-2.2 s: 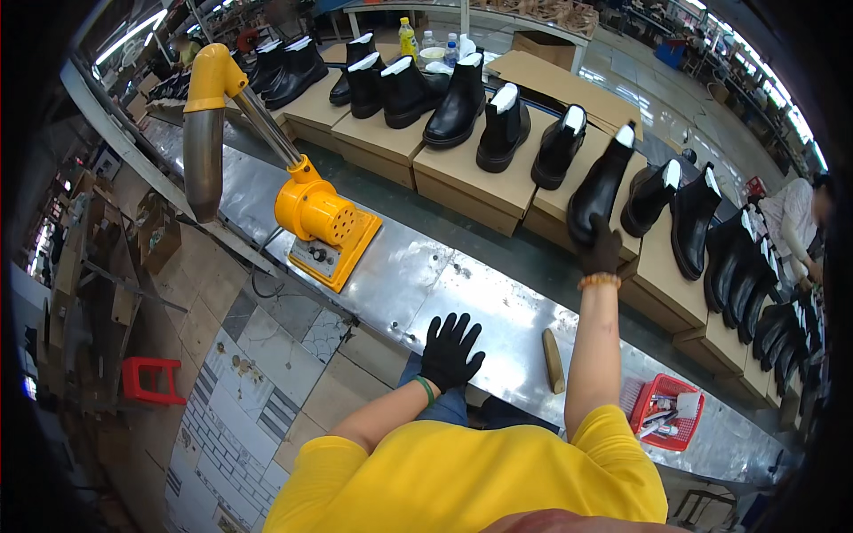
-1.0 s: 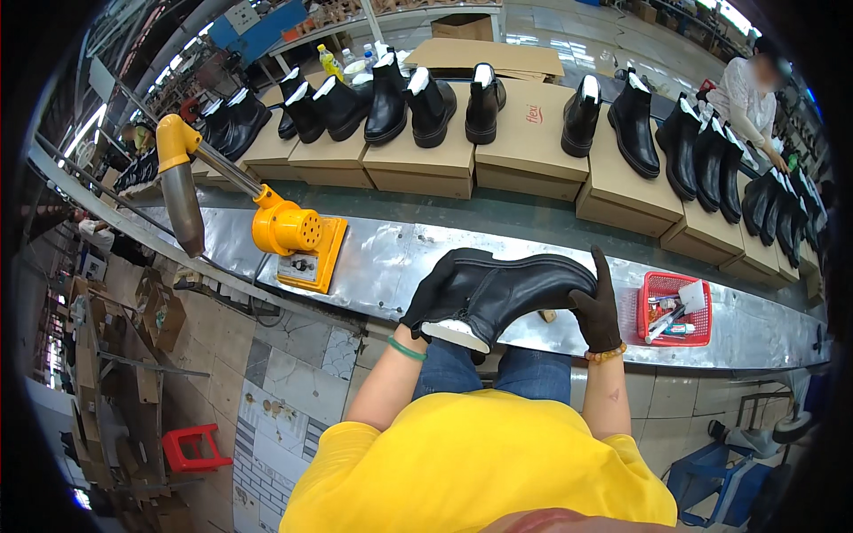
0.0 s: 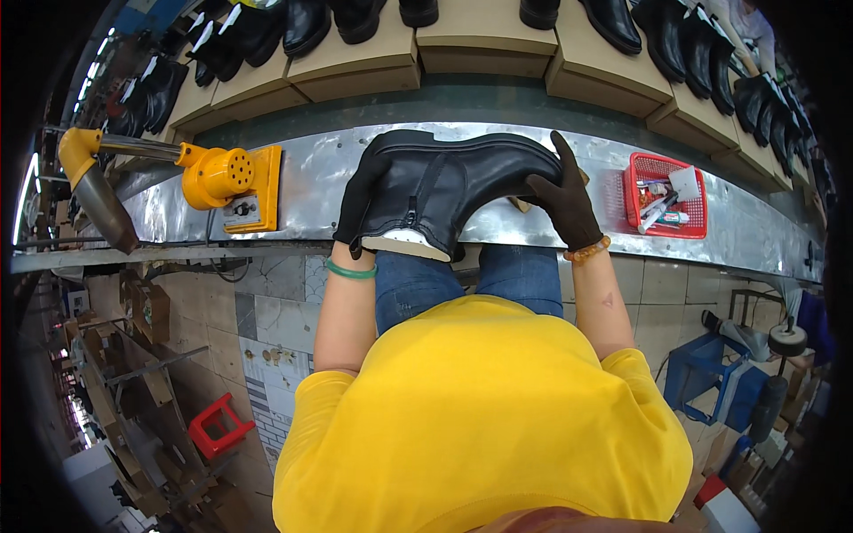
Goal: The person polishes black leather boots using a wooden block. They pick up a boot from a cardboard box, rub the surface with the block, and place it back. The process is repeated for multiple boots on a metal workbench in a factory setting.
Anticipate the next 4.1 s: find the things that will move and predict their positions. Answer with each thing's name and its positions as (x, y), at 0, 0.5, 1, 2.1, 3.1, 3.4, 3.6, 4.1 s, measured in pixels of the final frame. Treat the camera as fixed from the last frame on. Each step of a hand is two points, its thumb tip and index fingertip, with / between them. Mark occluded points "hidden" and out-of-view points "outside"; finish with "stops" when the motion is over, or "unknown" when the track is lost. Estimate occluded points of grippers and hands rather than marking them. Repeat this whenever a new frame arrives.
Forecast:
black leather ankle boot: (450, 187) (468, 183) (444, 178) (383, 183) (389, 139) (379, 169) (373, 174) (348, 182)
left hand: (384, 162)/(394, 140) (417, 184)/(434, 166) (424, 210)/(422, 169) (340, 164)/(372, 145) (393, 176)/(380, 156) (387, 191)/(374, 168) (389, 202)/(374, 179) (365, 212)/(343, 195)
right hand: (527, 179)/(548, 139) (515, 168)/(552, 128) (449, 149)/(490, 82) (447, 192)/(445, 155) (452, 107)/(437, 99) (443, 115)/(429, 121) (442, 116)/(422, 118) (437, 132)/(423, 118)

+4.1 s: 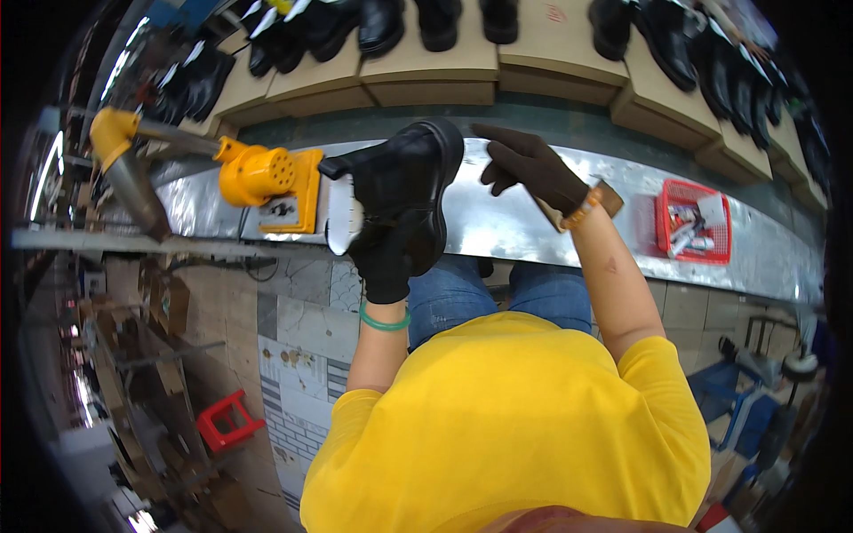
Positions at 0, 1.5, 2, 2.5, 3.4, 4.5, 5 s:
black leather ankle boot: (396, 191) (234, 281) (322, 252) (411, 254) (414, 258) stops
long wooden polishing block: (548, 211) (538, 194) (532, 190) (510, 190) (455, 177) (459, 180) (502, 195)
left hand: (411, 221)/(390, 203) (242, 276)/(232, 279) (334, 257)/(326, 247) (416, 269)/(407, 253) (420, 273)/(408, 262) (429, 281)/(415, 263) (427, 276)/(419, 262)
right hand: (488, 149)/(473, 134) (539, 211)/(548, 184) (527, 203)/(540, 188) (513, 156)/(509, 157) (454, 146)/(461, 164) (459, 150)/(466, 166) (492, 169)/(494, 178)

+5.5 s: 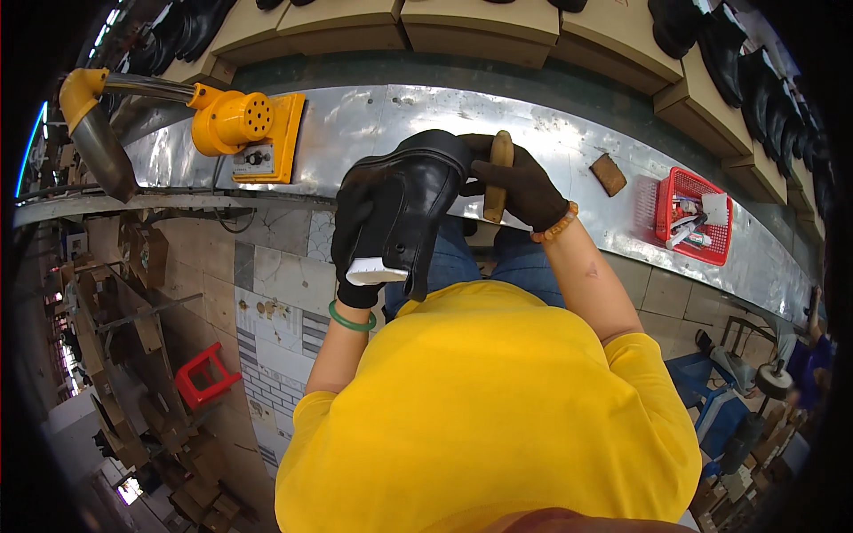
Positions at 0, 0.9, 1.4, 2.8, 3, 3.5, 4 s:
black leather ankle boot: (404, 207) (404, 97) (567, 89) (591, 68) (591, 78) (604, 97) (667, 107)
long wooden polishing block: (497, 176) (519, 184) (554, 189) (595, 194) (592, 195) (589, 218) (622, 209)
left hand: (399, 228)/(369, 191) (383, 106)/(376, 98) (566, 140)/(531, 91) (589, 90)/(563, 59) (598, 100)/(574, 72) (615, 162)/(588, 81) (510, 178)/(496, 137)
right hand: (477, 166)/(457, 145) (491, 186)/(491, 162) (527, 171)/(542, 143) (584, 167)/(600, 145) (574, 173)/(593, 151) (583, 195)/(588, 173) (635, 178)/(633, 168)

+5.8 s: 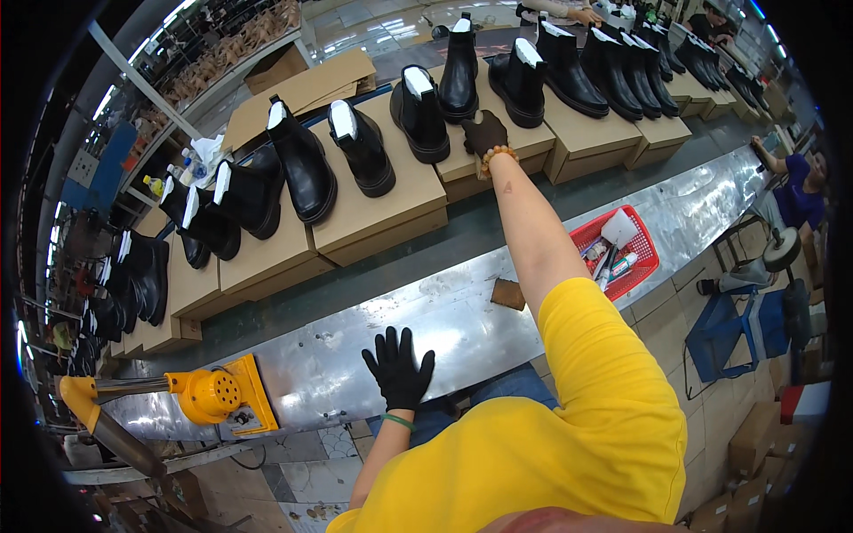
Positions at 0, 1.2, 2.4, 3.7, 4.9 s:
black leather ankle boot: (517, 84) (531, 81) (408, 390) (357, 399) (218, 462)
long wooden polishing block: (476, 131) (555, 69) (512, 362) (385, 460) (445, 322)
right hand: (460, 123)/(471, 121) (535, 70)/(553, 67) (492, 339)/(462, 303) (399, 454)/(360, 425) (433, 334)/(434, 310)

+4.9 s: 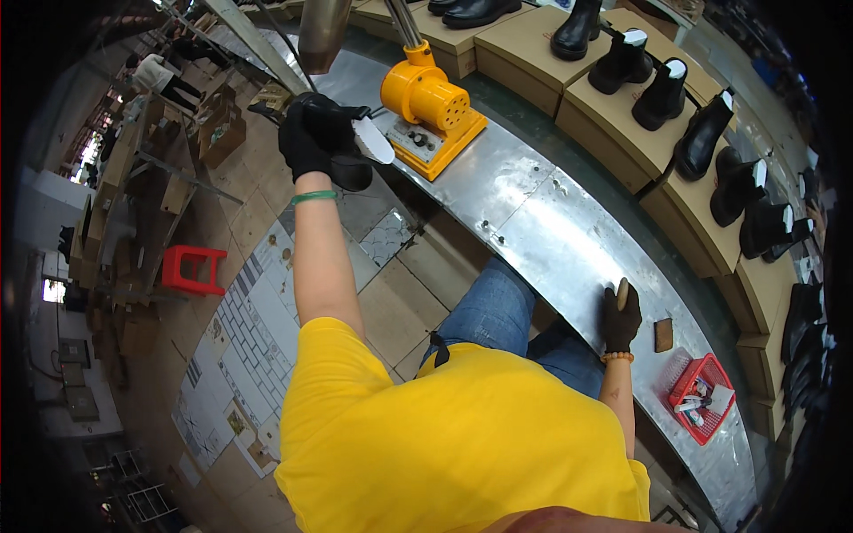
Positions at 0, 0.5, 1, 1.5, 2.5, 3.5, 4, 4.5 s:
black leather ankle boot: (333, 137) (337, 138) (484, 208) (593, 282) (540, 235) (611, 235) (694, 268) (790, 336)
long wooden polishing block: (622, 296) (622, 297) (660, 267) (666, 222) (620, 312) (650, 328) (652, 359) (739, 374)
left hand: (297, 106)/(311, 99) (288, 108)/(304, 98) (448, 152)/(472, 146) (594, 213)/(609, 215) (491, 186)/(517, 187) (567, 199)/(572, 189) (673, 202)/(681, 194) (593, 305)/(609, 270)
right hand: (609, 290)/(625, 281) (609, 291)/(623, 286) (685, 258)/(673, 238) (726, 217)/(695, 197) (611, 297)/(612, 275) (676, 293)/(652, 287) (678, 345)/(672, 331) (762, 377)/(756, 376)

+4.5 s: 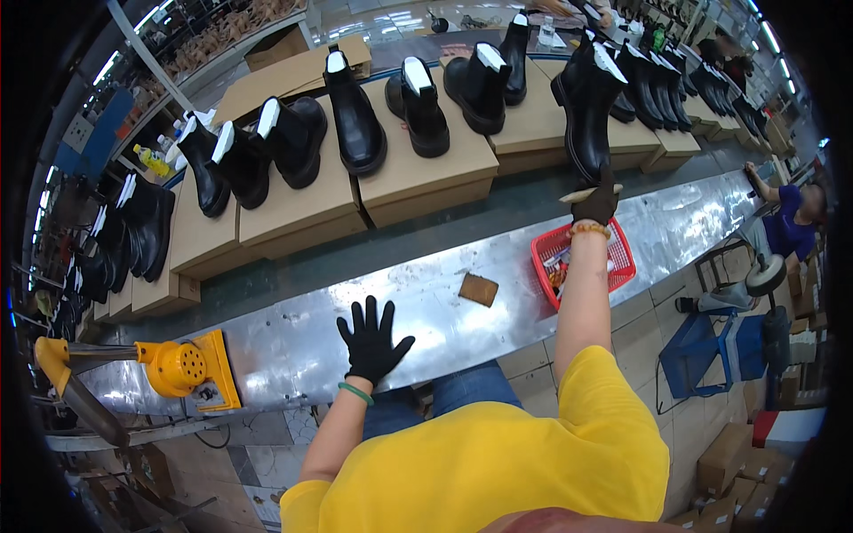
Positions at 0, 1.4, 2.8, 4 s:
black leather ankle boot: (588, 107) (559, 72) stops
black leather ankle boot: (477, 88) (533, 114) (361, 352) (304, 422)
long wooden polishing block: (589, 195) (581, 97) (426, 320) (351, 354)
left hand: (411, 340)/(391, 304) (407, 332)/(388, 301) (364, 364)/(332, 317) (260, 412)/(258, 382)
right hand: (610, 166)/(606, 169) (551, 99)/(571, 99) (404, 335)/(391, 320) (334, 362)/(324, 355)

